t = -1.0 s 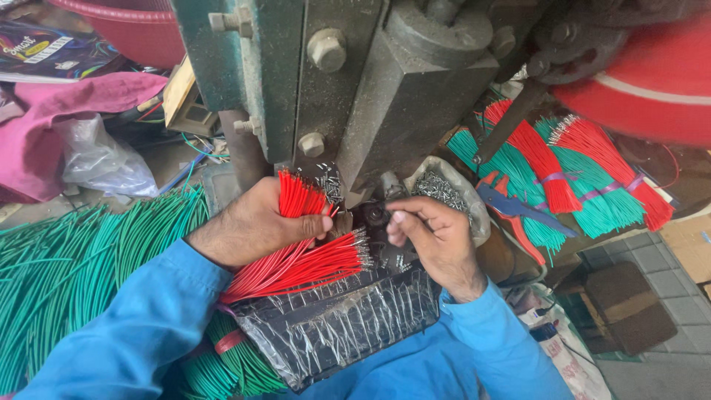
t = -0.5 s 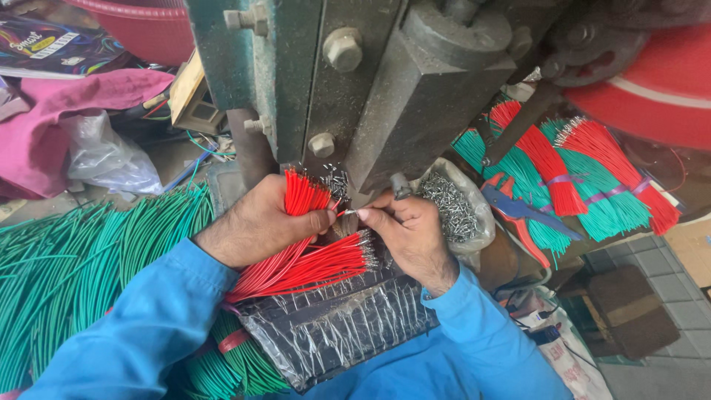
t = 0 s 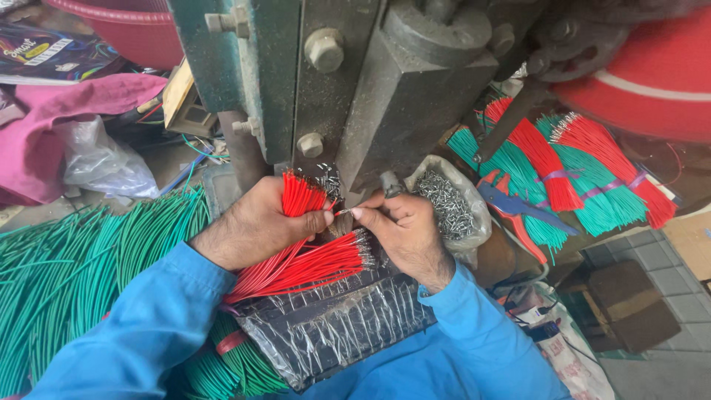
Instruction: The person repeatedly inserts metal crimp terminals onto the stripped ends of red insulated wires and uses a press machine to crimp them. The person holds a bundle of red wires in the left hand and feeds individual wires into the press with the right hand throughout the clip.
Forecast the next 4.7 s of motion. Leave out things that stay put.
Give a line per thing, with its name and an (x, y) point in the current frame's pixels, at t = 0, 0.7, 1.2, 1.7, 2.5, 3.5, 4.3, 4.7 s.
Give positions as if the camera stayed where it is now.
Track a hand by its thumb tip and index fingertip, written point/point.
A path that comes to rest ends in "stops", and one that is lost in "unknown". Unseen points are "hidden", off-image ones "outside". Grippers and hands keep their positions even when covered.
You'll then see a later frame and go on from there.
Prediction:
small metal crimp terminal: hidden (392, 250) (379, 211) (337, 207) hidden hidden hidden hidden
small metal crimp terminal: hidden hidden hidden hidden (395, 263) (337, 207) hidden hidden
small metal crimp terminal: hidden hidden hidden hidden hidden hidden (376, 259) (377, 215)
left hand: (331, 219)/(332, 218) (329, 225)/(331, 217) (317, 223)/(318, 215) (317, 213)/(321, 212) (322, 226)/(323, 216) (317, 213)/(321, 217) (321, 218)/(326, 214) (326, 217)/(328, 216)
right hand: (358, 213)/(356, 210) (400, 255)/(400, 248) (387, 213)/(380, 203) (349, 210)/(345, 205) (407, 261)/(398, 253) (351, 208)/(347, 206) (387, 266)/(380, 253) (386, 218)/(378, 212)

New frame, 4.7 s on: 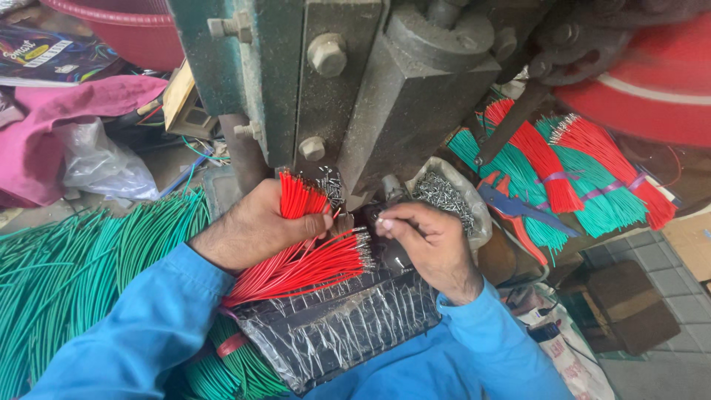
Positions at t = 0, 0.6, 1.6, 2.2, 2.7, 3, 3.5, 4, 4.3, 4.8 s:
small metal crimp terminal: (380, 220) (347, 213) hidden hidden hidden hidden hidden hidden hidden hidden
small metal crimp terminal: hidden hidden (388, 234) (385, 225) (340, 214) hidden hidden hidden hidden hidden
small metal crimp terminal: hidden hidden hidden hidden hidden hidden (398, 261) (350, 213) stops
right hand: (390, 223)/(382, 216) (360, 216)/(355, 211) (394, 240)/(392, 232) (392, 229)/(385, 220) (355, 215)/(350, 213) (363, 215)/(364, 212) (406, 263)/(401, 255) (363, 217)/(360, 209) stops

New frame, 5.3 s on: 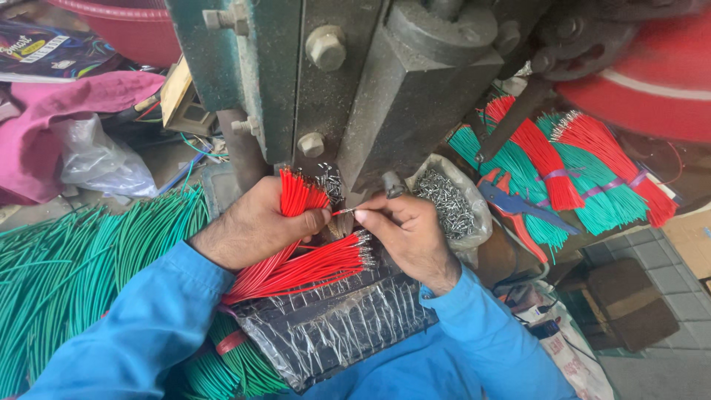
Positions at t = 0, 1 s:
left hand: (326, 219)/(329, 216) (312, 227)/(315, 223)
right hand: (362, 217)/(358, 211) (369, 274)/(378, 267)

